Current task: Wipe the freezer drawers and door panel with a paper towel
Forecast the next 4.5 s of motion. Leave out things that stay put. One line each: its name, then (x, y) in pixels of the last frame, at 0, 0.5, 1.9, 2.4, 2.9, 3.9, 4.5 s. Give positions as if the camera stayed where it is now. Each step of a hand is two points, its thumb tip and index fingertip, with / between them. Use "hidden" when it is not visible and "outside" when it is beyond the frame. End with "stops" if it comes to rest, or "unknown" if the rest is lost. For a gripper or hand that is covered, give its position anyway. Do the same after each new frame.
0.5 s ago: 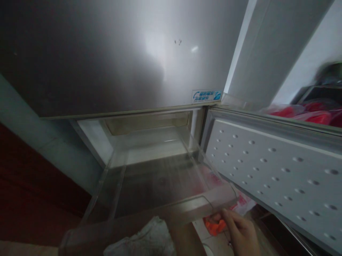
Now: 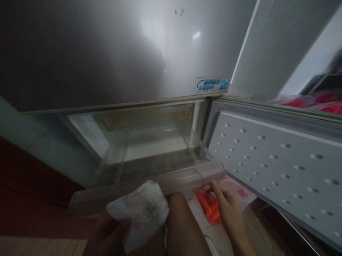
white paper towel: (141, 212) (145, 190) (153, 187) (169, 184) (183, 182) (184, 143) (194, 139)
clear plastic freezer drawer: (150, 167) (150, 158) (149, 148) stops
left hand: (131, 212)/(132, 211) (136, 192)/(137, 188) (148, 186)/(151, 186) unknown
right hand: (210, 180)/(202, 191) (204, 164)/(197, 173) (148, 221)/(152, 201) unknown

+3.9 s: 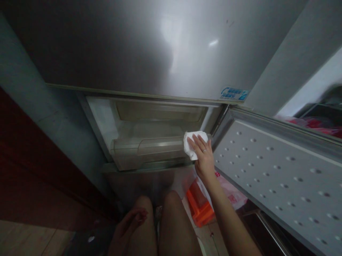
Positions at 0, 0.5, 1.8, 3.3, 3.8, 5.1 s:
white paper towel: (195, 144) (204, 141) (153, 146) (142, 143) (206, 139) (138, 149)
left hand: (141, 214)/(144, 214) (140, 216)/(145, 215) (141, 158)/(112, 150) (137, 156)/(107, 146) (137, 155)/(105, 146) (134, 155)/(114, 147)
right hand: (199, 155)/(188, 139) (210, 153)/(196, 141) (162, 155)/(145, 146) (143, 148)/(133, 141) (210, 153)/(200, 136) (136, 158)/(127, 148)

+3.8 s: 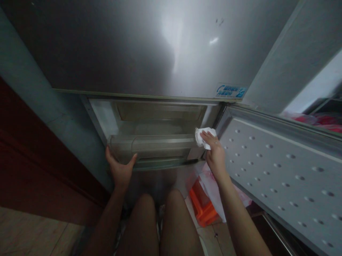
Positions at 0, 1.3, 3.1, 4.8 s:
white paper towel: (205, 137) (137, 147) (151, 150) (143, 155)
left hand: (138, 154)/(108, 145) (135, 154)/(116, 146) (135, 154)/(113, 149) (134, 159)/(118, 154)
right hand: (209, 152)/(199, 135) (135, 156)/(127, 147) (153, 158)/(145, 148) (147, 163)/(138, 153)

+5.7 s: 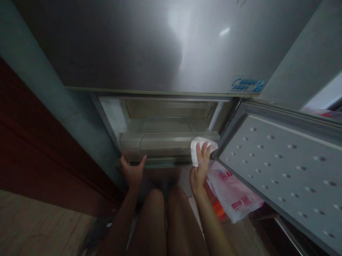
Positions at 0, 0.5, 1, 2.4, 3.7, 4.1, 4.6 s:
white paper towel: (202, 149) (137, 153) (137, 168) (138, 161) (135, 161) (133, 166) (138, 161)
right hand: (198, 159)/(199, 145) (138, 162)/(131, 151) (138, 175)/(132, 168) (137, 166)/(130, 161) (132, 164)/(128, 159) (133, 170)/(126, 165) (136, 165)/(130, 159)

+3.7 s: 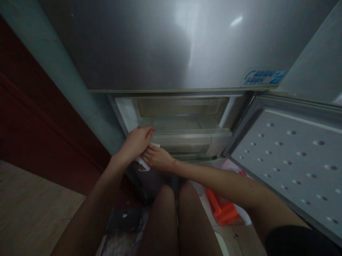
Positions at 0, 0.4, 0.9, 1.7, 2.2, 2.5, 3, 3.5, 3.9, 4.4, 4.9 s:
white paper towel: (147, 157) (146, 161) (150, 157) (151, 157) (164, 166) (229, 163) (213, 152) (206, 159) (222, 159) (217, 158) (217, 161)
left hand: (151, 131)/(155, 130) (151, 131)/(155, 130) (151, 132)/(154, 130) (152, 132)/(154, 130) (154, 131)/(155, 131) (159, 133)/(156, 132) stops
right hand: (144, 160)/(141, 155) (145, 165)/(139, 161) (148, 160)/(143, 155) (152, 162)/(144, 157) (170, 174)/(161, 165) (227, 172)/(226, 154) (209, 159)/(213, 146) (199, 167)/(207, 155) (212, 163)/(222, 154) (209, 165)/(215, 152) unknown

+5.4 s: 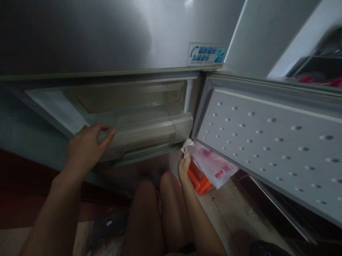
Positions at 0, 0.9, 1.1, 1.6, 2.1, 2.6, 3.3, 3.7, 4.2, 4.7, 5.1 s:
white paper towel: (187, 147) (180, 147) (184, 146) (175, 148) (160, 142) (135, 142) (127, 151) (135, 157) (155, 146) (152, 136) (130, 141)
left hand: (114, 131)/(109, 129) (113, 131)/(109, 129) (113, 131)/(109, 129) (114, 130)/(109, 129) (113, 131)/(109, 129) (113, 130)/(110, 129) (113, 131)/(110, 129) (113, 131)/(111, 129) (113, 132)/(111, 129) (113, 132)/(111, 129) (106, 130)/(112, 132)
right hand: (183, 153)/(183, 144) (178, 154)/(180, 141) (179, 153)/(183, 139) (173, 154)/(175, 142) (157, 147)/(160, 134) (135, 148)/(130, 137) (124, 155)/(118, 150) (136, 161)/(127, 157) (155, 151)/(148, 142) (150, 142)/(141, 133) (129, 147)/(119, 142)

